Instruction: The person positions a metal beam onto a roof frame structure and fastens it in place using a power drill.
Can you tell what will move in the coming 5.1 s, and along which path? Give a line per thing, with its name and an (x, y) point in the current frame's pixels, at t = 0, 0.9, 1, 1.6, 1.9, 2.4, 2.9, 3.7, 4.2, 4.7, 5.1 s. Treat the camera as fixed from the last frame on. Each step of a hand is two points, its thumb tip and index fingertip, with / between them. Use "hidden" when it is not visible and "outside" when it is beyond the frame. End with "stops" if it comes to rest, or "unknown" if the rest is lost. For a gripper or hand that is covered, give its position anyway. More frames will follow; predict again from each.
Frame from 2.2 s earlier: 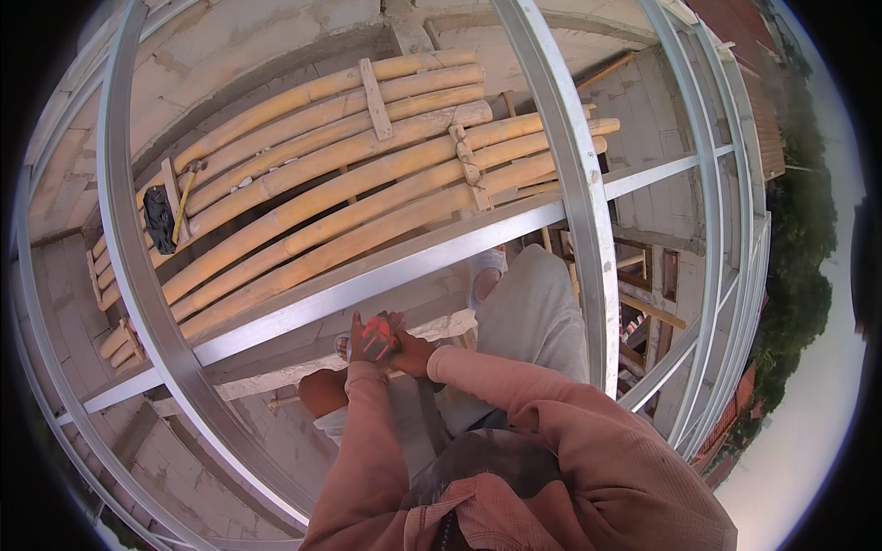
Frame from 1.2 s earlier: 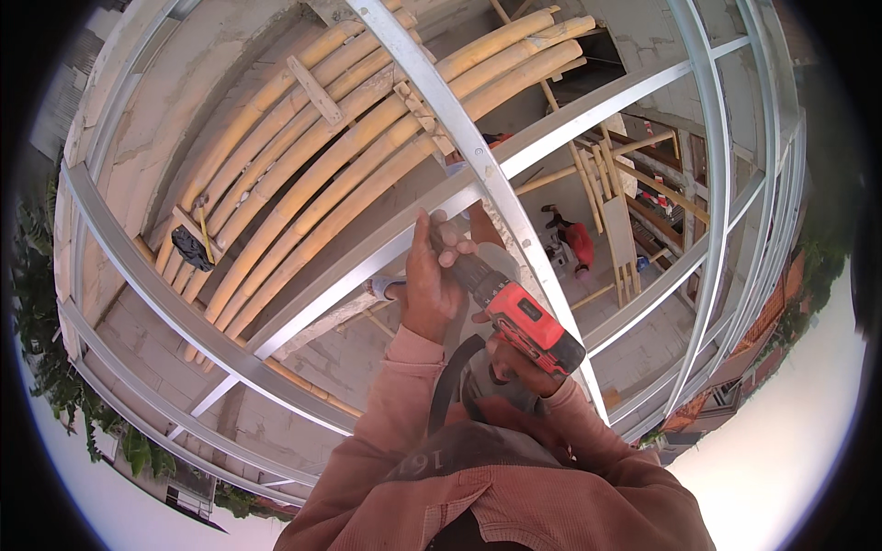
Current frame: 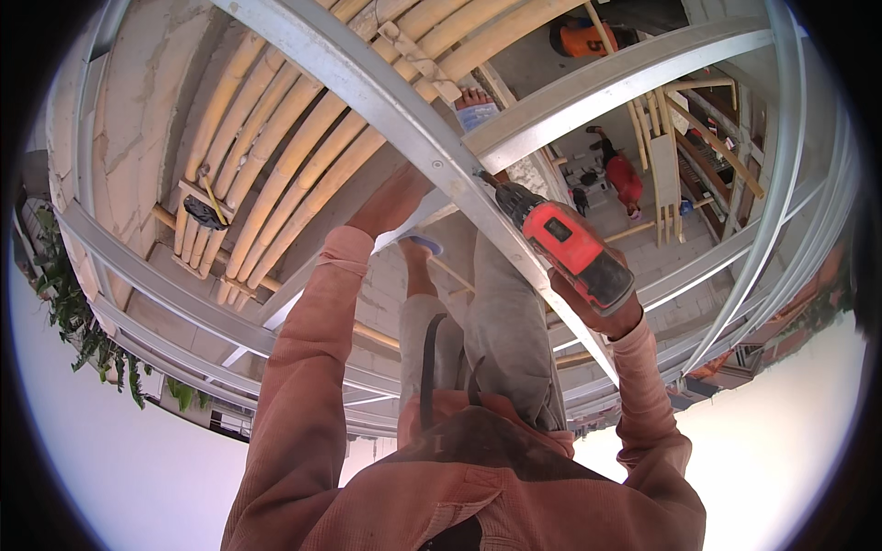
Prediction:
red and black cordless drill: (562, 241) (549, 226) (544, 222) (545, 221) (540, 228) (543, 222) (547, 225) (550, 226) (545, 239) (558, 236) (551, 241)
left hand: (435, 177)/(440, 158) (467, 125)/(420, 99) (452, 123)/(432, 105) (452, 124)/(432, 108) (451, 126)/(434, 108) (451, 128)/(431, 109) (451, 130)/(439, 113) (459, 128)/(448, 113) (432, 137)/(430, 136) (435, 150)/(437, 148) (435, 150)/(441, 149)
right hand: (551, 276)/(553, 237) (543, 269)/(541, 197) (539, 266)/(536, 199) (539, 261)/(539, 214) (540, 268)/(536, 216) (548, 257)/(539, 204) (572, 252)/(549, 199) (552, 265)/(532, 173) (535, 279)/(528, 204) (537, 269)/(527, 242) (532, 268)/(527, 233)

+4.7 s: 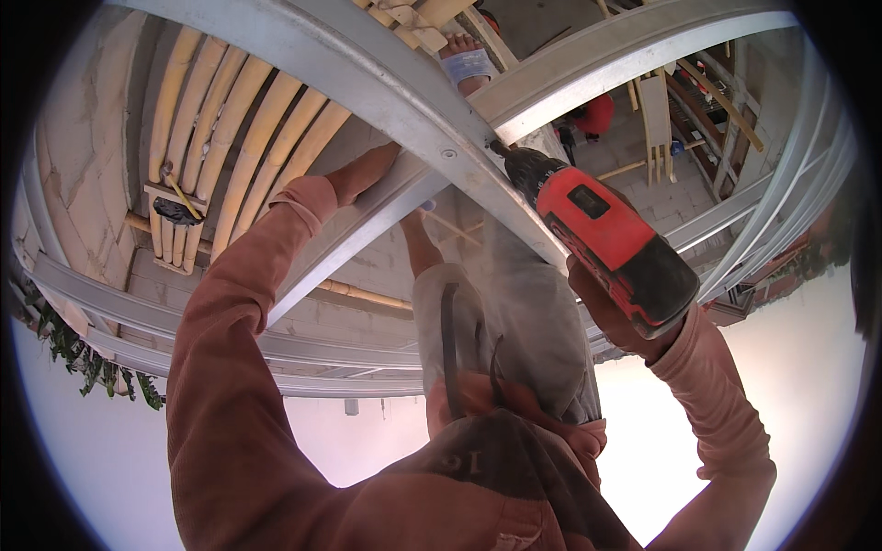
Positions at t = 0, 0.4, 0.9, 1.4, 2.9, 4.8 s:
red and black cordless drill: (598, 229) (589, 235) (601, 216) (601, 214) (604, 199) (621, 188)
left hand: (429, 113)/(428, 107) (429, 112)/(433, 108) (442, 194)/(411, 138) (435, 189)/(411, 141) (441, 186)/(411, 131) (446, 178)/(417, 123)
right hand: (572, 266)/(562, 236) (566, 265)/(562, 226) (571, 253)/(570, 186) (568, 271)/(567, 238) (573, 274)/(578, 231) (593, 238)/(588, 209)

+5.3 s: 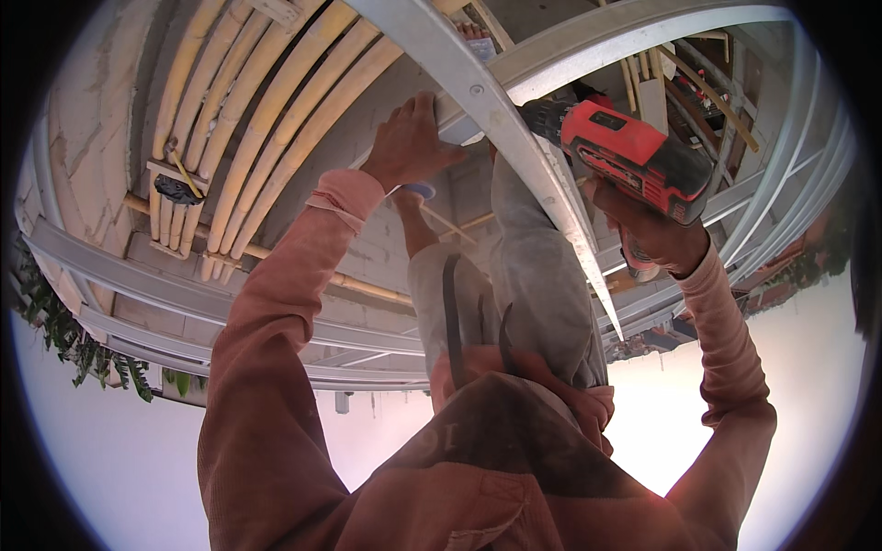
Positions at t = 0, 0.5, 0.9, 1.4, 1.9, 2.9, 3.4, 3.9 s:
red and black cordless drill: (619, 147) (687, 170) (636, 249) (529, 263) (505, 276) (411, 301) (411, 296) (387, 327)
left hand: (457, 154)/(429, 101) (454, 149)/(426, 95) (377, 182)/(435, 134) (337, 169)/(389, 180) (347, 157)/(377, 185) (328, 187)/(351, 211) (346, 183)/(365, 181) (303, 253)/(318, 242)
right hand: (592, 203)/(588, 186) (659, 218)/(644, 177) (602, 286)/(583, 251) (488, 298)/(493, 283) (467, 294)/(474, 253) (430, 309)/(421, 245) (428, 311)/(428, 242) (409, 317)/(372, 287)

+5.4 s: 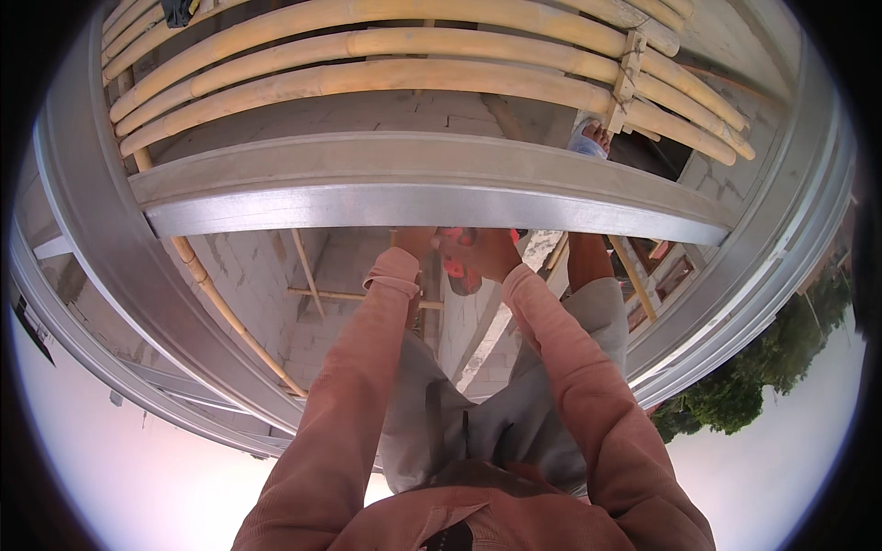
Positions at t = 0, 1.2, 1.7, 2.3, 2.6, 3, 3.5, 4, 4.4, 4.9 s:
red and black cordless drill: (463, 252) (546, 52) (561, 85) (560, 81) (553, 62) stops
left hand: (435, 158)/(455, 158) (605, 50)/(601, 49) (608, 57)/(606, 45) (578, 58)/(577, 29) (518, 71)/(511, 19) (455, 86)/(458, 24) (488, 88)/(497, 26) (448, 34)/(468, 8) (482, 75)/(482, 19) (492, 72)/(492, 17)
right hand: (441, 245)/(456, 220) (565, 58)/(574, 60) (627, 47)/(620, 42) (665, 105)/(661, 95) (591, 134)/(602, 126) (565, 221)/(570, 215) (580, 222)/(579, 220) (589, 185)/(590, 187) (592, 185)/(593, 187) (534, 187)/(543, 186)

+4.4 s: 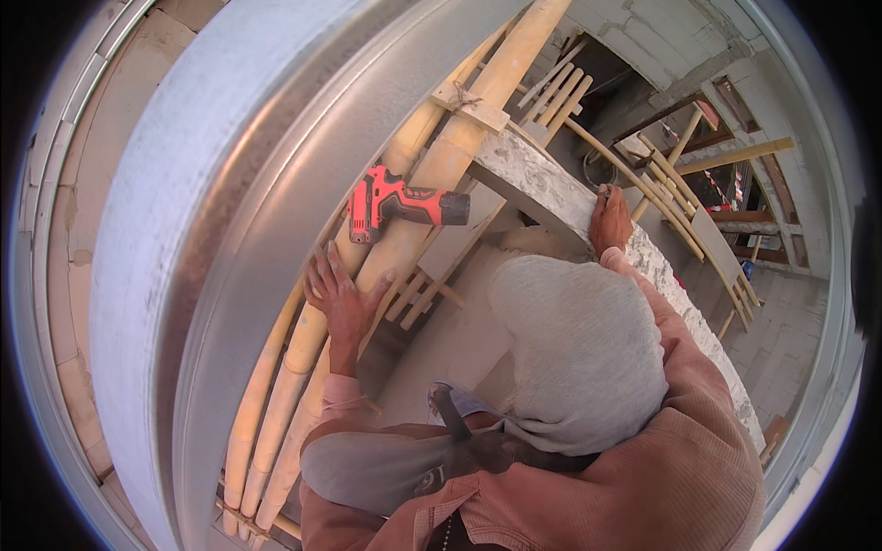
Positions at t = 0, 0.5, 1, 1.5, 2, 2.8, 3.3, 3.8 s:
left hand: (394, 278)/(331, 248) (396, 266)/(333, 237) (398, 268)/(336, 238) (387, 267)/(326, 240) (398, 275)/(343, 241) (385, 275)/(336, 240) (326, 308)/(287, 291) (328, 352)/(308, 318)
right hand: (601, 190)/(606, 189) (578, 271)/(581, 259) (567, 281)/(571, 272) (560, 285)/(566, 276) (572, 295)/(571, 287) (599, 302)/(603, 293) (630, 310)/(618, 318) (623, 342)/(621, 337)

